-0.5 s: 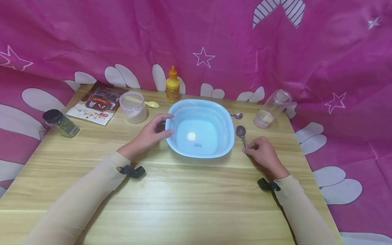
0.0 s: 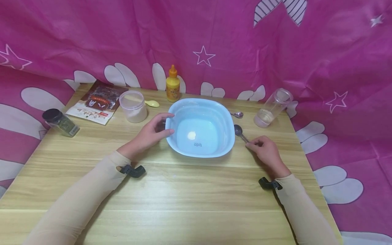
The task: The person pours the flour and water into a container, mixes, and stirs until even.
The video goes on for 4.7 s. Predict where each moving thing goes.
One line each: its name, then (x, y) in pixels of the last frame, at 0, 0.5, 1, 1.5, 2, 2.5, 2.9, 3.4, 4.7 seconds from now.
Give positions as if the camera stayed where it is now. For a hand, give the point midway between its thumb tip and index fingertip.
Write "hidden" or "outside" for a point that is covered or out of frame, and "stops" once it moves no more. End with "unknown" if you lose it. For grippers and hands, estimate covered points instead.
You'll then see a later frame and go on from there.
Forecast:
dark gray measuring spoon: (243, 137) (246, 134) (249, 133) (252, 131) (256, 118) (242, 112) (229, 115) (218, 120) (212, 125)
right hand: (246, 145) (250, 138) (254, 132) (259, 126) (263, 112) (247, 104) (230, 109) (215, 114) (208, 119)

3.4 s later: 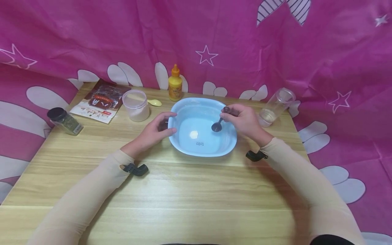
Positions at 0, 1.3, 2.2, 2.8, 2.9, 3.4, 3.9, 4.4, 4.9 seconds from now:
dark gray measuring spoon: (220, 120) (214, 124) (203, 124) (201, 131) (201, 126) (209, 120) (197, 123) (209, 113) (192, 131)
right hand: (218, 114) (210, 119) (200, 119) (196, 126) (196, 120) (202, 115) (191, 118) (202, 106) (188, 125)

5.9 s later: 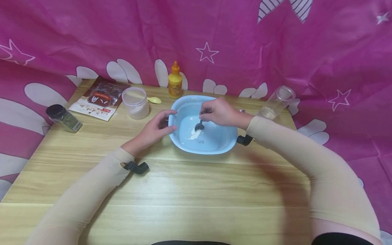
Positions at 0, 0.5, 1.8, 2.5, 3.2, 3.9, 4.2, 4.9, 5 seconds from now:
dark gray measuring spoon: (202, 120) (198, 125) (200, 127) (211, 113) (195, 113) (212, 118) (210, 130) (202, 127) (199, 123)
right hand: (197, 118) (195, 121) (197, 123) (202, 109) (191, 113) (208, 121) (204, 126) (199, 120) (196, 117)

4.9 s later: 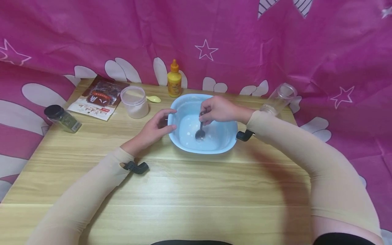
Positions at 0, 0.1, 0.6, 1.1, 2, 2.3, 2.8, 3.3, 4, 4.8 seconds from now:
dark gray measuring spoon: (202, 127) (198, 122) (193, 124) (198, 132) (201, 120) (194, 128) (195, 113) (204, 127) (200, 111) (204, 125)
right hand: (198, 119) (196, 116) (190, 116) (193, 122) (195, 114) (190, 119) (192, 107) (199, 117) (196, 107) (200, 117)

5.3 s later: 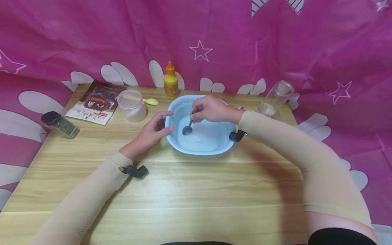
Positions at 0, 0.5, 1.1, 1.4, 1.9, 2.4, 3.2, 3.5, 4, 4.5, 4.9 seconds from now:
dark gray measuring spoon: (190, 124) (206, 121) (191, 118) (187, 124) (208, 127) (202, 110) (206, 115) (211, 117) (211, 132) (193, 119) (213, 116)
right hand: (188, 118) (200, 115) (187, 113) (184, 118) (201, 117) (195, 105) (203, 117) (208, 119) (205, 128) (191, 117) (205, 113)

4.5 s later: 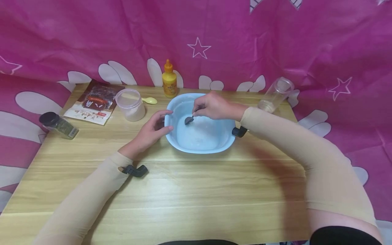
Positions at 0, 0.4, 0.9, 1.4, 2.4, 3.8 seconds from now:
dark gray measuring spoon: (192, 118) (212, 115) (196, 127) (196, 132) (207, 115) (209, 119)
right hand: (190, 116) (204, 112) (193, 119) (191, 121) (201, 108) (200, 110)

